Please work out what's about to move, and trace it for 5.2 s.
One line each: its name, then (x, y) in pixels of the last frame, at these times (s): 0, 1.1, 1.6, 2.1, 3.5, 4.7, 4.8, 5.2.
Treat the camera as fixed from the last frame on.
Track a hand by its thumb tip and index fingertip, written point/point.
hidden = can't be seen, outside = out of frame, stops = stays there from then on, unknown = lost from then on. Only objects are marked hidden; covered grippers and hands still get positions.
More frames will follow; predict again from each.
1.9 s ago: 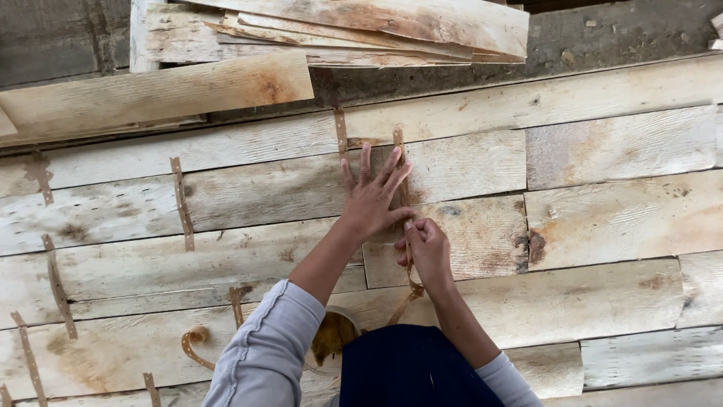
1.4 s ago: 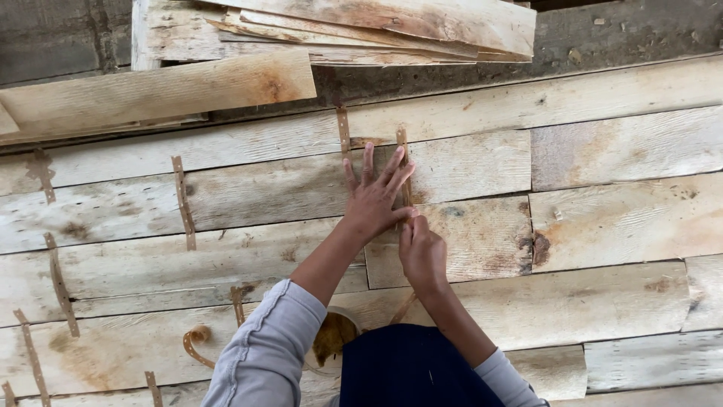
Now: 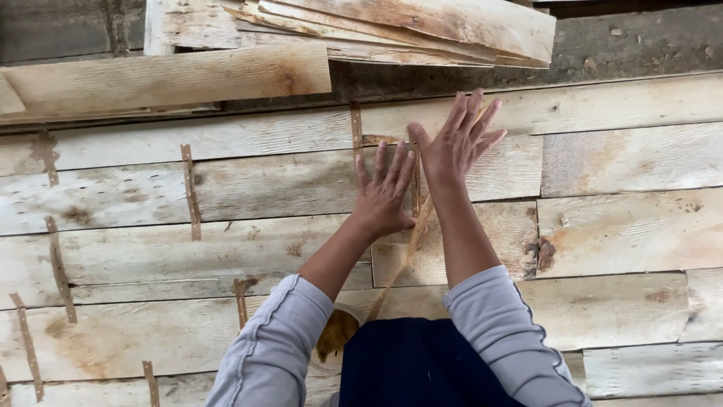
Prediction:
brown perforated paper tape: (413, 243) outside (343, 354) (300, 373) outside (373, 273) (373, 272) (372, 267)
left hand: (415, 224)/(413, 153) outside (282, 399)/(292, 404) (301, 372)/(305, 382) outside (365, 202)/(361, 197) (368, 198)/(363, 194) (369, 195)/(359, 185)
right hand: (411, 127)/(462, 93) outside (434, 323)/(431, 303) (314, 378)/(308, 374) outside/(287, 389) (373, 304)/(371, 302) (371, 295)/(369, 295) (372, 286)/(371, 288)

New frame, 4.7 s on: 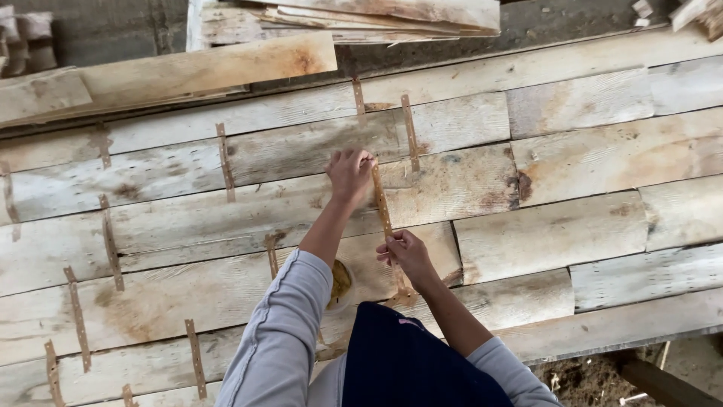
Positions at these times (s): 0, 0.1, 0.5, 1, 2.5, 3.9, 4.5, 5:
brown perforated paper tape: (384, 217) (384, 217) (383, 214) (383, 217) (386, 242) (389, 252) (385, 252) (386, 241)
left hand: (371, 160)/(367, 158) (373, 157)/(369, 155) (374, 155)/(365, 147) (378, 179)/(379, 159) (387, 215)/(381, 179) (394, 237)/(389, 191) (392, 241)/(389, 191) (389, 241)/(387, 189)
right hand: (387, 238)/(386, 240) (385, 232)/(383, 235) (385, 228)/(383, 233) (385, 227)/(383, 235) (381, 233)/(380, 241) (379, 246)/(381, 256) (401, 195)/(412, 193) (368, 158)/(403, 136)

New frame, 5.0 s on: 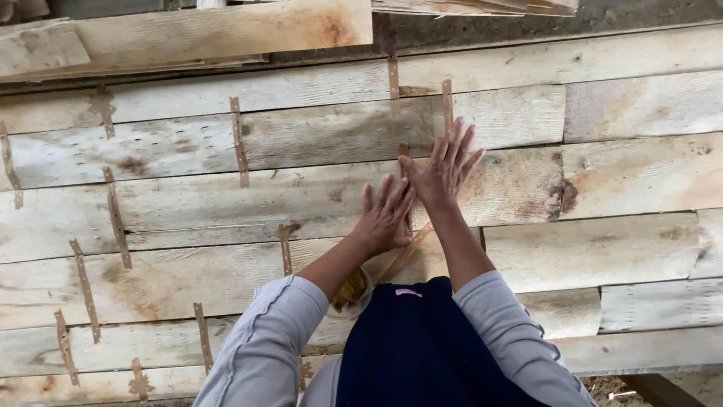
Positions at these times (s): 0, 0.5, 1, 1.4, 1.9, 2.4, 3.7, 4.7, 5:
brown perforated paper tape: (409, 249) (416, 238) (403, 260) (404, 269) (405, 309) (404, 335) (339, 282) (336, 292) (334, 311)
left hand: (410, 245)/(414, 190) (411, 244)/(415, 189) (409, 246)/(412, 185) (394, 240)/(412, 183) (407, 317)/(409, 265) (404, 348)/(392, 313) (333, 273)/(347, 251) (338, 288)/(329, 273) (310, 338)/(315, 319)
right hand: (397, 156)/(440, 134) (397, 144)/(435, 126) (403, 193)/(431, 181) (397, 239)/(433, 212) (401, 320)/(400, 315) (419, 379)/(416, 340) (371, 139)/(375, 111) (336, 295)/(343, 259) (384, 295)/(376, 293)

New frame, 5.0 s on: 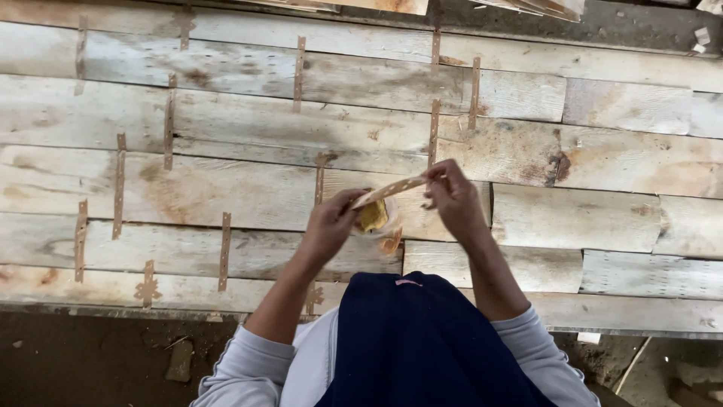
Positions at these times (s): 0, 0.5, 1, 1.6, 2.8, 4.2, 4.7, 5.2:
brown perforated paper tape: (387, 191) (380, 202) (356, 226) (343, 252) (485, 248) (493, 225) stops
left hand: (363, 211)/(370, 196) (345, 233)/(354, 248) (346, 232)/(350, 249) (327, 287)/(338, 314) (390, 294)/(409, 265) (493, 174)/(492, 171) (490, 175)/(486, 171) (491, 169)/(484, 160)
right hand: (432, 182)/(426, 179) (483, 157)/(490, 136) (372, 238)/(350, 215) (373, 242)/(353, 211) (539, 232)/(550, 214) (497, 256)/(491, 260) stops

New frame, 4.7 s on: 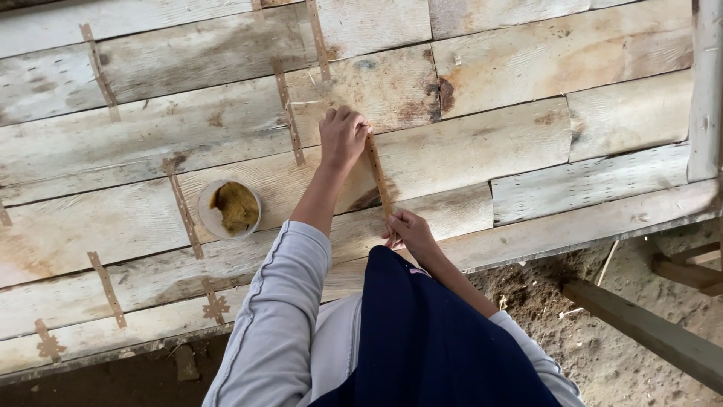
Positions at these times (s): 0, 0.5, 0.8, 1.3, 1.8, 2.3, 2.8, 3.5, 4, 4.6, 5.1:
brown perforated paper tape: (381, 184) (378, 182) (380, 187) (381, 195) (381, 195) (383, 202) (384, 208) (385, 220) (383, 216) (387, 196) (403, 179)
left hand: (369, 129)/(362, 126) (369, 123)/(357, 114) (367, 153)/(371, 133) (377, 159)/(374, 134) (381, 168)/(374, 135) (385, 178)/(385, 145) (385, 188)/(382, 166) (392, 206)/(382, 166) (384, 219)/(383, 167) (389, 214)/(383, 165) (389, 213)/(383, 164)
right hand: (390, 216)/(387, 221) (388, 215)/(386, 221) (387, 216)/(385, 221) (386, 216)/(385, 221) (384, 216)/(384, 224) (383, 218)/(383, 227) (383, 217)/(383, 227) (385, 221)/(384, 230) (374, 220)/(375, 221) (365, 148)/(395, 108) (356, 118)/(381, 89)

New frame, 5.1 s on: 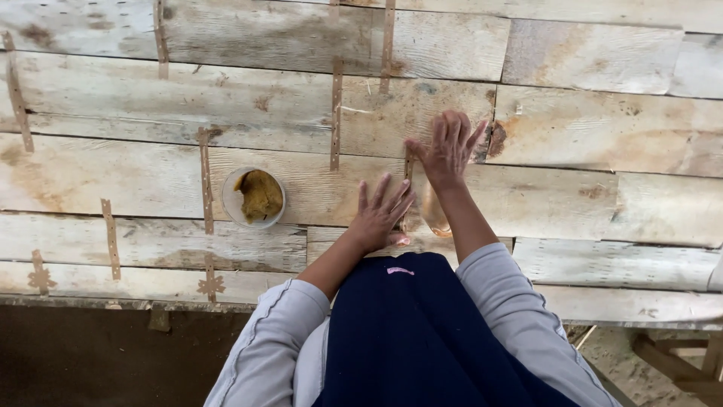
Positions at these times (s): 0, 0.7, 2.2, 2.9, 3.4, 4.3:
brown perforated paper tape: (430, 215) (418, 230) (422, 221) (429, 213) (460, 217) (409, 277)
left hand: (407, 242)/(415, 194) (409, 244)/(405, 186) (403, 231)/(408, 192) (401, 225)/(408, 188) (390, 221)/(406, 188) (420, 257)/(422, 208)
right hand: (402, 142)/(435, 120) (398, 193)/(427, 154) (396, 166)/(434, 143) (398, 145)/(434, 130) (393, 210)/(424, 184) (423, 269)/(417, 243)

